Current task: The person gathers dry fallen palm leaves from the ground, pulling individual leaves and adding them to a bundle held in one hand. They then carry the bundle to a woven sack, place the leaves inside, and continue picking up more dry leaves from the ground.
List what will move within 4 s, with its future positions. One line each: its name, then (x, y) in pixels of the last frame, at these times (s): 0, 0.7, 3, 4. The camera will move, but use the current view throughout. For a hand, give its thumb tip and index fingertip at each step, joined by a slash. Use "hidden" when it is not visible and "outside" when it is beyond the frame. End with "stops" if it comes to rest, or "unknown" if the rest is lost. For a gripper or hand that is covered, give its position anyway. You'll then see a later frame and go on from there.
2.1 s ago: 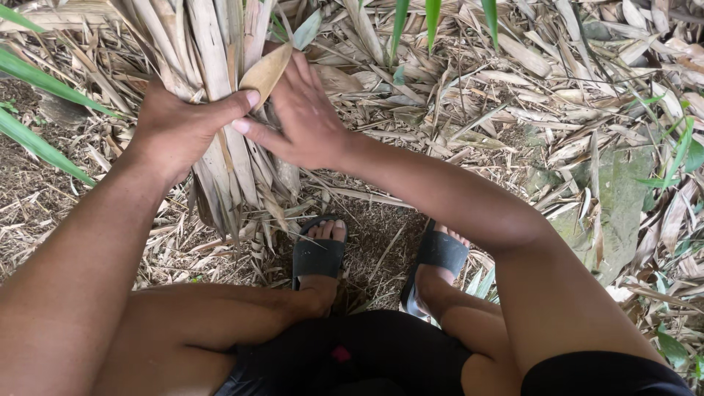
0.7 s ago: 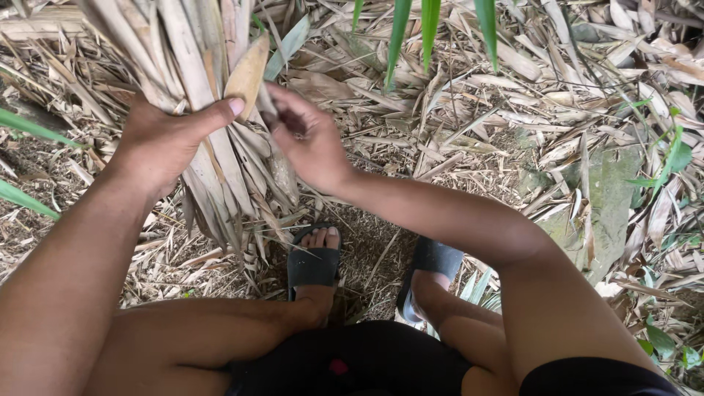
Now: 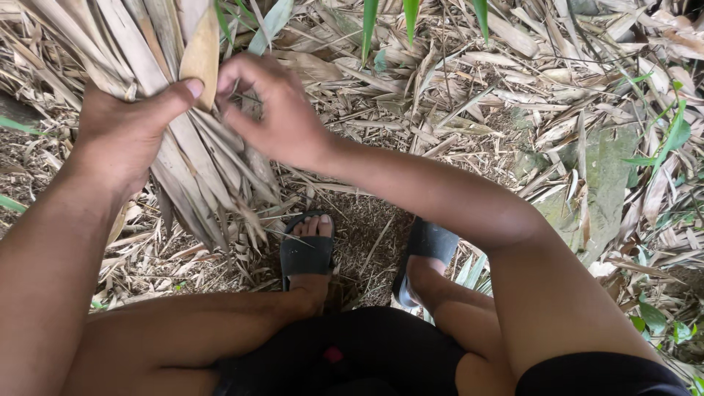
large bundle of dry leaves: (160, 93) (156, 81) (131, 107) (187, 81)
left hand: (193, 86)/(177, 54) (196, 70)/(171, 49) (189, 105)/(159, 73) (234, 93)/(210, 59)
right hand: (227, 99)/(225, 94) (337, 72)/(333, 68) unknown

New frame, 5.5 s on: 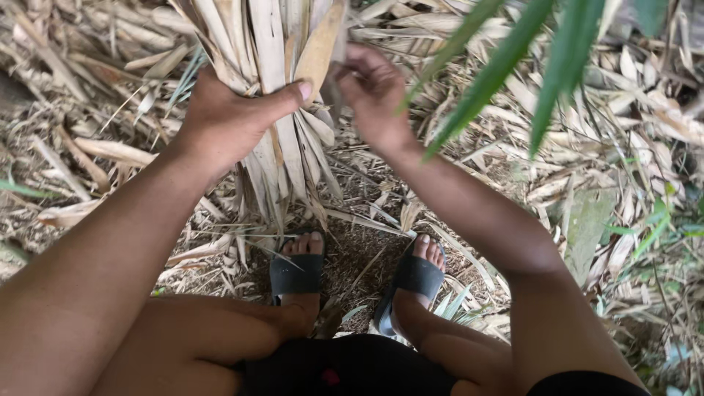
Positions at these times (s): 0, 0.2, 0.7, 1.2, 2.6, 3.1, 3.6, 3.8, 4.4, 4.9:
large bundle of dry leaves: (269, 88) (279, 75) (300, 119) (414, 249) outside hidden hidden hidden hidden outside
left hand: (302, 90)/(290, 61) (317, 86)/(303, 74) (258, 61)/(265, 54) (373, 236)/(365, 200) outside outside outside outside outside outside
right hand: (339, 75)/(329, 55) (333, 82)/(314, 81) (287, 138)/(288, 114) (390, 269)/(382, 233) unknown

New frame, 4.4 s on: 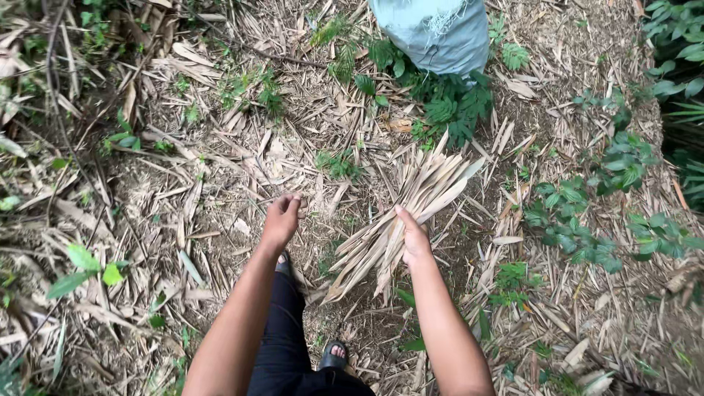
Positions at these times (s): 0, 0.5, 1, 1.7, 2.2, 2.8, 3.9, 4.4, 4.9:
large bundle of dry leaves: (401, 218) (369, 169) (389, 159) (427, 129) (442, 96) (421, 113) (505, 45) (415, 15) (410, 43)
pale blue woven sack: (431, 33) (431, 33) (431, 33) (431, 33) (431, 33) (431, 33) outside (449, 5) outside
left hand: (298, 194)/(304, 196) (264, 161)/(270, 163) (258, 131)/(264, 140) (341, 59)/(343, 71) (366, 20)/(365, 33) (394, 12)/outside outside outside outside
right hand: (397, 206)/(394, 210) (367, 158)/(364, 162) (392, 141)/(387, 148) (438, 108)/(430, 119) (454, 73)/(442, 89) (436, 93)/(425, 111) (487, 23)/(492, 43) (424, 15)/(429, 16) (420, 49)/(426, 47)

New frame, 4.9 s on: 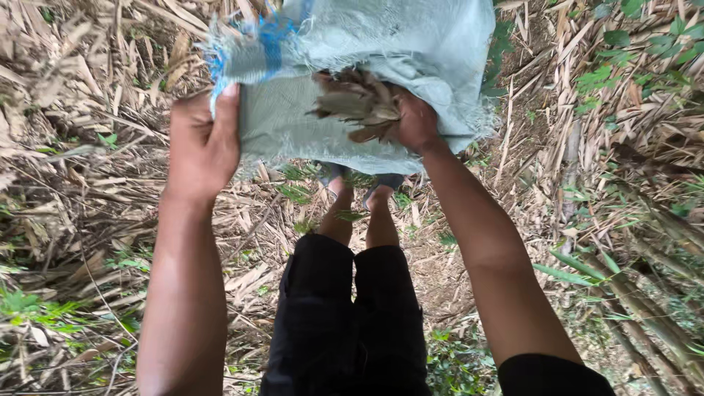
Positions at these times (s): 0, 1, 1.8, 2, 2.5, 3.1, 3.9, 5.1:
large bundle of dry leaves: (361, 105) (342, 116) (379, 129) (403, 70) (359, 137) (349, 168) (339, 160) hidden
pale blue woven sack: (357, 77) (384, 98) (361, 106) (360, 89) (334, 104) (327, 119) (348, 127) (348, 127)
left hand: (236, 88)/(237, 137) (302, 99)/(292, 143) (208, 96)/(227, 141) (182, 56)/(204, 110) (158, 63)/(183, 105) (189, 93)/(192, 102) (280, 132)/(254, 92) (437, 250)/(456, 236)
right hand: (382, 105)/(382, 87) (328, 127)/(351, 89) (484, 129)/(481, 120) (548, 97)/(548, 86) (446, 143)/(455, 131) (404, 172)/(411, 163) (353, 210)/(390, 161) (446, 298)/(447, 291)

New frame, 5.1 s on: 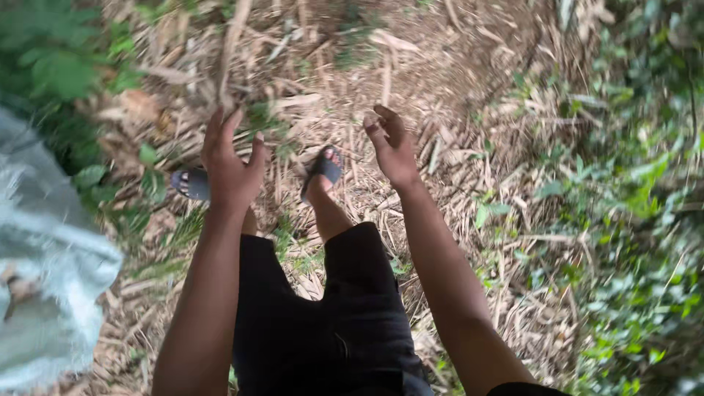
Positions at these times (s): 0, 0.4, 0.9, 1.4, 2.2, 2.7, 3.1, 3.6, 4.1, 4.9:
left hand: (258, 140)/(239, 111) (354, 108)/(352, 77) (387, 45)/(386, 15) (440, 1)/outside outside outside outside outside outside unknown
right hand: (368, 124)/(377, 110) (461, 146)/(451, 139) (486, 102)/(472, 99) (504, 101)/(494, 96) (564, 64)/(553, 61) (545, 37)/(536, 34) (571, 63)/(559, 60) (594, 50)/(582, 50) (582, 53)/(573, 52) (543, 40)/(542, 41)

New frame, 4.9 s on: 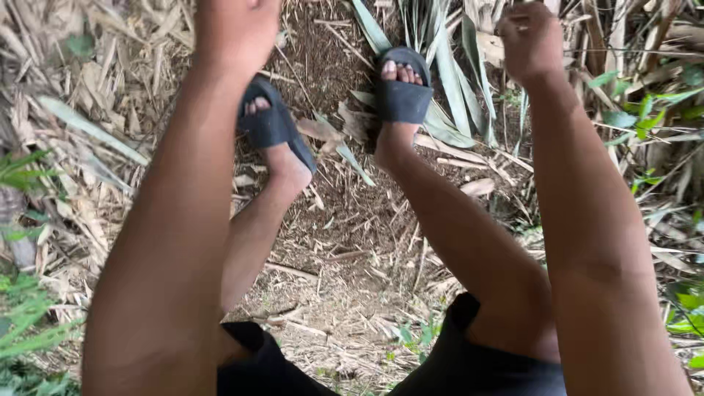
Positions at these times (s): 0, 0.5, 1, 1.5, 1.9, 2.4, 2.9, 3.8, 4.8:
right hand: (505, 24)/(507, 16) outside (505, 25)/(507, 16) (473, 12)/(478, 12) outside outside outside outside outside

